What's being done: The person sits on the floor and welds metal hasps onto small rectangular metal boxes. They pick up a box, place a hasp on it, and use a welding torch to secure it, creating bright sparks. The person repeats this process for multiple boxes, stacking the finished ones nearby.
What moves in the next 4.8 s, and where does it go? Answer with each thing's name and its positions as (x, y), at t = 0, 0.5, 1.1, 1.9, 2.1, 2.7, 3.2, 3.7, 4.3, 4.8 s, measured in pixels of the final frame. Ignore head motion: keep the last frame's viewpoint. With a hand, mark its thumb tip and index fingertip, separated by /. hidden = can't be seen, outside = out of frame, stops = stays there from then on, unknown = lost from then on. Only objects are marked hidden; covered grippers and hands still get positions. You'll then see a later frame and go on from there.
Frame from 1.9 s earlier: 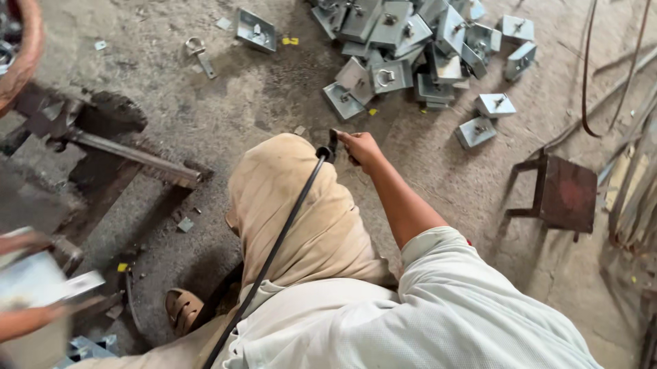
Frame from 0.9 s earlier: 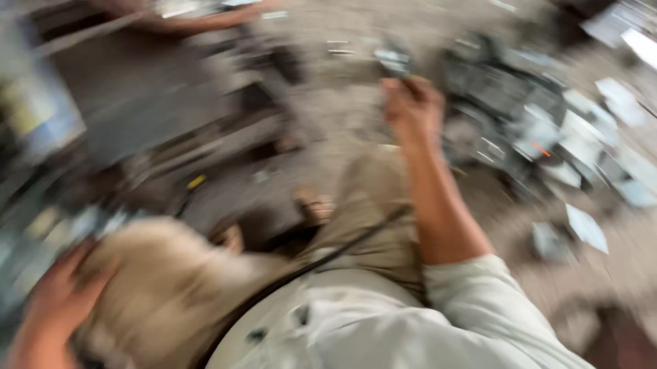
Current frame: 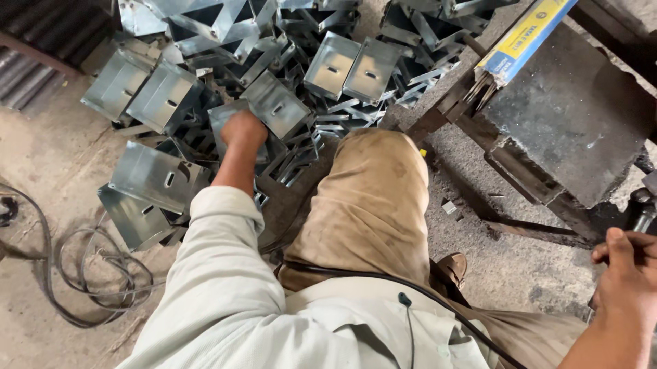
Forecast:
slotted rectangular metal box: (236, 131) (438, 141) (579, 218) (575, 220) (556, 243) (557, 201) stops
metal hasp with ring: hidden hidden hidden hidden hidden outside (601, 177) (598, 181) (586, 183) (570, 185)
metal-handled hammer: (643, 213) (643, 213) (643, 213) (643, 213) (643, 213) (643, 213) (650, 279) outside outside outside
left hand: (261, 121)/(248, 120) (420, 104)/(415, 124) (548, 216)/(552, 222) outside outside outside (624, 170)/(619, 167) (628, 175)/(623, 167) (615, 177)/(604, 174) (584, 175)/(594, 165)
right hand: (617, 244)/(621, 247) (642, 264)/(633, 266) (643, 281)/(635, 286) (577, 253)/(608, 248) (587, 254)/(610, 248) (639, 272)/(653, 268) (656, 300)/outside (652, 296)/outside (634, 322)/outside (631, 311)/(649, 300)

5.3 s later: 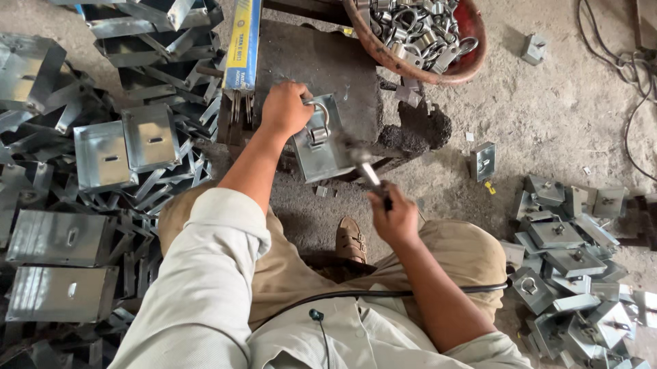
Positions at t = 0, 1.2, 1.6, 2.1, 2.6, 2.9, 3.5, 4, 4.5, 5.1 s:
slotted rectangular metal box: (322, 141) (323, 96) (321, 94) (320, 93) (321, 93) (320, 92) (318, 93) stops
metal hasp with ring: (318, 121) (325, 86) (323, 84) (322, 84) (322, 85) (321, 83) (319, 82) hidden hidden (318, 84)
metal-handled hammer: (369, 174) (424, 138) stops
welding electrode holder with rod and cable: hidden hidden (495, 286) (527, 202) (443, 189) (434, 191) (417, 194) (416, 190) (415, 189) (421, 188)
left hand: (310, 106)/(308, 99) (324, 87)/(322, 79) (322, 83)/(319, 76) (319, 82)/(321, 76) (313, 79)/(316, 75) (311, 76)/(312, 74) (308, 75)/(309, 73) stops
right hand: (374, 190)/(378, 185) (518, 234)/(528, 228) (499, 264)/(490, 258) (561, 207)/(533, 182) (430, 183)/(447, 177) (417, 190)/(437, 182) (400, 195)/(422, 184) (398, 193)/(419, 183) (398, 192)/(419, 179) (404, 187)/(425, 176)

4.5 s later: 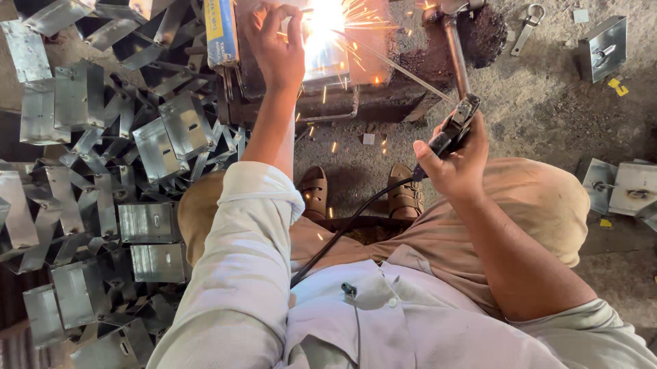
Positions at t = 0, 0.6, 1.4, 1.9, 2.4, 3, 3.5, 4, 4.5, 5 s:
slotted rectangular metal box: (320, 37) (320, 41) (320, 39) (315, 38) (320, 24) (334, 30) (357, 26) (333, 35) (330, 33) (331, 27)
metal hasp with ring: hidden (309, 27) hidden hidden (316, 14) (341, 16) outside (332, 26) hidden hidden
welding electrode holder with rod and cable: (450, 134) (460, 132) (454, 129) (458, 123) (525, 112) (547, 118) (554, 110) (497, 92) (486, 87) (490, 84)
left hand: (297, 18)/(293, 14) (301, 18)/(296, 18) (297, 17)/(281, 12) (284, 22)/(262, 11) (318, 43)/(277, 32) (284, 75)/(324, 61) (320, 67)/(311, 37) (297, 86)/(281, 8) stops
right hand: (419, 144)/(449, 123) (431, 135)/(460, 116) (424, 136)/(450, 118) (438, 127)/(460, 109) (562, 91)/(528, 84) (576, 100)/(552, 96) (559, 101)/(559, 93) (468, 108)/(493, 86) (467, 99)/(480, 80) (469, 96)/(484, 70)

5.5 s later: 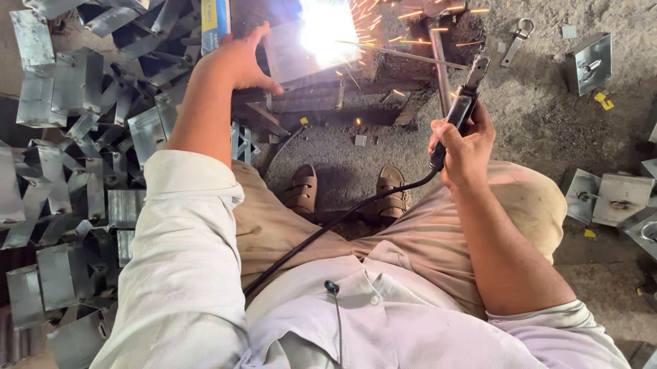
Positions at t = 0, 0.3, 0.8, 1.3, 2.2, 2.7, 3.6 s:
slotted rectangular metal box: (312, 48) (311, 48) (305, 48) (266, 67) stops
metal hasp with ring: hidden hidden (301, 40) (247, 61) hidden hidden hidden
welding electrode holder with rod and cable: (459, 113) (457, 112) (463, 123) (317, 194) (315, 172) (315, 175) (318, 170)
left hand: (275, 99)/(262, 23) (275, 97)/(262, 22) (285, 90)/(261, 12) (348, 195)/(353, 164) (348, 188)/(354, 160) stops
right hand: (439, 123)/(453, 99) (437, 123)/(452, 100) (457, 119)/(471, 100) (288, 215)/(289, 174) (283, 199)/(276, 161) (279, 202)/(272, 165) (285, 196)/(287, 161)

